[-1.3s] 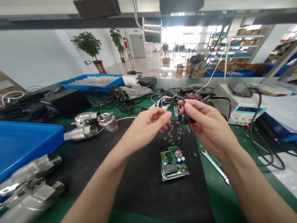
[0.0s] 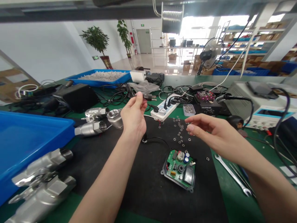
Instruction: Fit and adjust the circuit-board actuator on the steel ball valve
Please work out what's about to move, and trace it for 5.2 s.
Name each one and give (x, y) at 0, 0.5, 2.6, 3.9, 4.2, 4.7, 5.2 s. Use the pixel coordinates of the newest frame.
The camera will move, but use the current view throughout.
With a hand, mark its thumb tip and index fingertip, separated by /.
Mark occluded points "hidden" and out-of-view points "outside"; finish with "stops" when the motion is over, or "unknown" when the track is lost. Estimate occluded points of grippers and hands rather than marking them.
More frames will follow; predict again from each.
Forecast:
steel ball valve: (45, 199) (45, 199) (40, 207) hidden outside outside outside
black power cord with plug: (146, 127) (143, 133) (147, 136) stops
left hand: (144, 92)/(143, 96) (168, 120)/(166, 122) (19, 210)/(10, 196) unknown
right hand: (188, 128)/(185, 124) (194, 130)/(190, 124) unknown

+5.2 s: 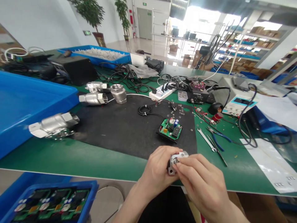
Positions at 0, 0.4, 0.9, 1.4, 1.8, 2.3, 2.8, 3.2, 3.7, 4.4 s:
green circuit-board actuator: (170, 129) (170, 129) (170, 129) (167, 120) (158, 107) (176, 115) (178, 121) (180, 117) (182, 118) (179, 116)
steel ball valve: (177, 163) (174, 163) (172, 165) (183, 156) (172, 132) (178, 139) (177, 140) (179, 139) (177, 141) (173, 139)
small metal stem adapter: (176, 160) (175, 160) (176, 163) (186, 152) hidden hidden hidden hidden hidden hidden
left hand: (180, 167)/(182, 154) (180, 166)/(181, 153) (152, 148)/(149, 126) (170, 130)/(168, 109) (162, 113)/(160, 100) (180, 130)/(179, 99) (181, 133)/(182, 103) (187, 132)/(181, 103) (186, 134)/(183, 103) (185, 129)/(179, 103)
right hand: (182, 171)/(175, 171) (178, 174)/(177, 167) (175, 176)/(172, 151) (180, 165)/(183, 142) (171, 138)/(176, 123) (174, 140)/(177, 127) (176, 141)/(179, 127) (173, 140)/(179, 126) (174, 142)/(179, 125) (174, 143)/(180, 125)

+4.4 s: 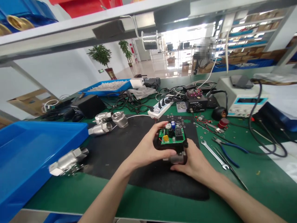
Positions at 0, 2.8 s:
steel ball valve: (175, 159) (169, 155)

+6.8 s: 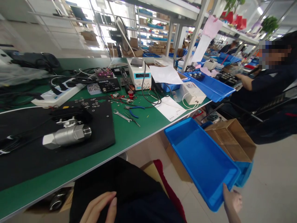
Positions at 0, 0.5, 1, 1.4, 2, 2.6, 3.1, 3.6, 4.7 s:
green circuit-board actuator: (72, 115) (72, 115) (72, 115) (70, 118) (65, 116) (50, 130) (55, 141) (69, 120) (66, 116)
steel ball valve: (68, 135) (68, 135) (68, 135) (68, 135) (63, 139) (50, 151) hidden hidden hidden
empty blue plastic tray: (195, 152) (189, 144) hidden hidden hidden hidden hidden hidden hidden

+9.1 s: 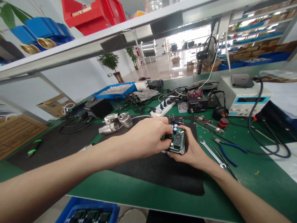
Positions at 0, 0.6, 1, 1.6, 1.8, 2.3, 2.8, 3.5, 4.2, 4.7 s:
black power cord with plug: hidden hidden hidden hidden hidden (149, 143) (149, 143) (148, 137) (147, 119) (154, 120)
left hand: (169, 140)/(168, 140) (171, 138)/(169, 138) (170, 138)/(171, 138) (172, 135)/(170, 135) (171, 136)/(171, 137) (158, 117)/(158, 119) (159, 125)/(157, 122) (162, 111)/(163, 110) (157, 105)/(155, 103) (159, 106)/(155, 103)

